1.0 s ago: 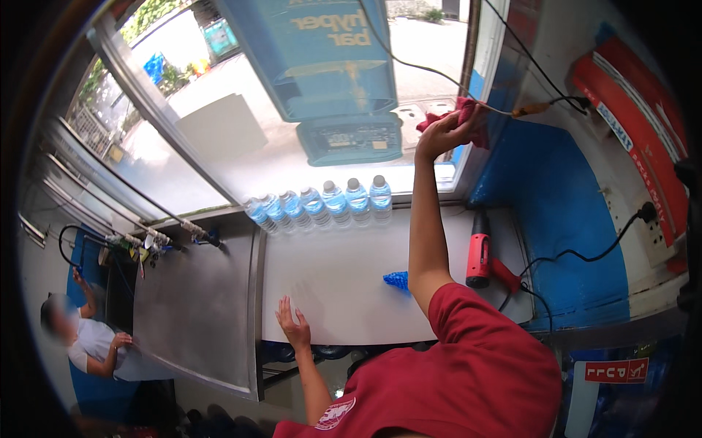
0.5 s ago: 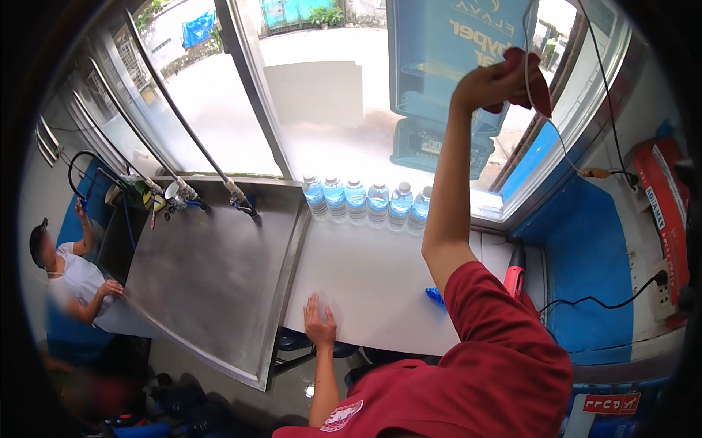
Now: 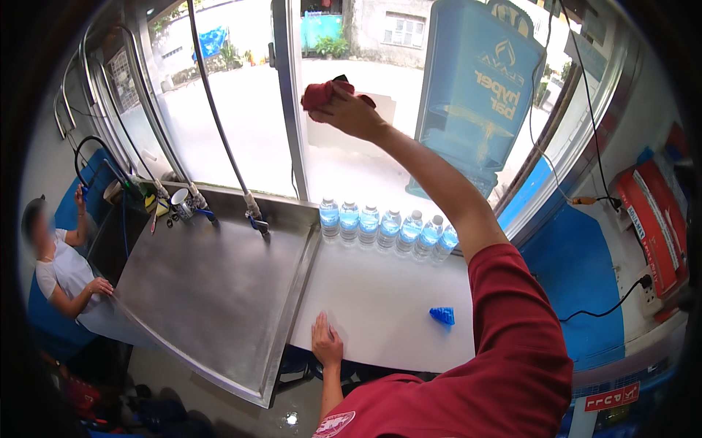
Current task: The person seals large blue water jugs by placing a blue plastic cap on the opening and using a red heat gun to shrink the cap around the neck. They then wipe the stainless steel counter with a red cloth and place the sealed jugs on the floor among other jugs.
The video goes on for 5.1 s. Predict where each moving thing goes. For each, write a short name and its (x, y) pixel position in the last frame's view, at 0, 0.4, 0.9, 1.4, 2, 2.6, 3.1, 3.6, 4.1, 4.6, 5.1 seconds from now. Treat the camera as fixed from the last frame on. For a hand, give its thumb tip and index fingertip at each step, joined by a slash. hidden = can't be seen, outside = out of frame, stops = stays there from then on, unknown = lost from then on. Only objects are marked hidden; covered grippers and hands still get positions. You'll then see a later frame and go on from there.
red cloth: (329, 95) (328, 86) (327, 74) (377, 94) (487, 175) (481, 225) (507, 195) (482, 214) (438, 182) (473, 228) (497, 198)
blue plastic shrink seal: (442, 315) (442, 315) (442, 315) (442, 315) (442, 315) (447, 316) (367, 323) (357, 331) stops
left hand: (331, 328)/(324, 314) (334, 327)/(327, 314) (333, 327)/(326, 313) (329, 328)/(323, 314) (320, 330)/(317, 315) (437, 323)/(442, 304) (365, 324)/(354, 310) (356, 332)/(340, 321) (358, 332)/(341, 322) stops
right hand: (326, 109)/(307, 104) outside (329, 80)/(316, 53) (377, 98)/(355, 81) (486, 188)/(471, 174) (484, 234)/(473, 222) (499, 198)/(500, 181) (479, 217)/(467, 214) (445, 194)/(428, 190) (476, 231)/(463, 229) (489, 209)/(487, 197)

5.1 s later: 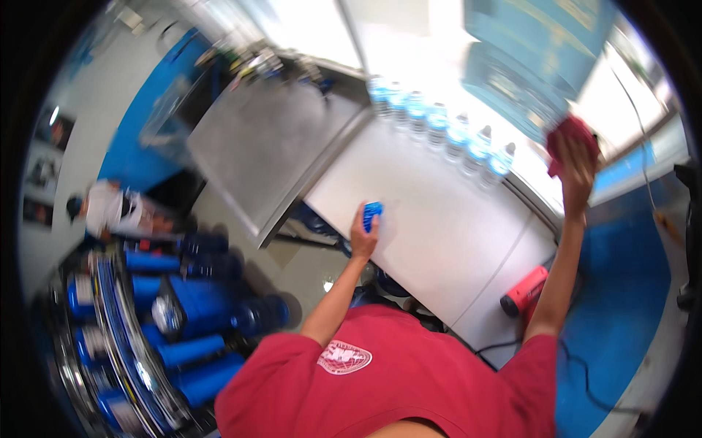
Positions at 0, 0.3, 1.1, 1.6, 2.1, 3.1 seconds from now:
red cloth: (571, 142) (526, 229) (483, 251) stops
blue plastic shrink seal: (372, 215) (371, 214) (220, 256) (209, 254) (188, 190) hidden
left hand: (376, 216)/(364, 201) (377, 216)/(370, 202) (229, 243)/(234, 238) (208, 249)/(212, 250) (189, 188)/(190, 190) (165, 136)/(167, 136)
right hand: (562, 155)/(561, 136) (536, 229)/(542, 211) (226, 267)/(213, 248) (209, 194)/(205, 182) (204, 167)/(208, 163) (189, 151)/(194, 148)

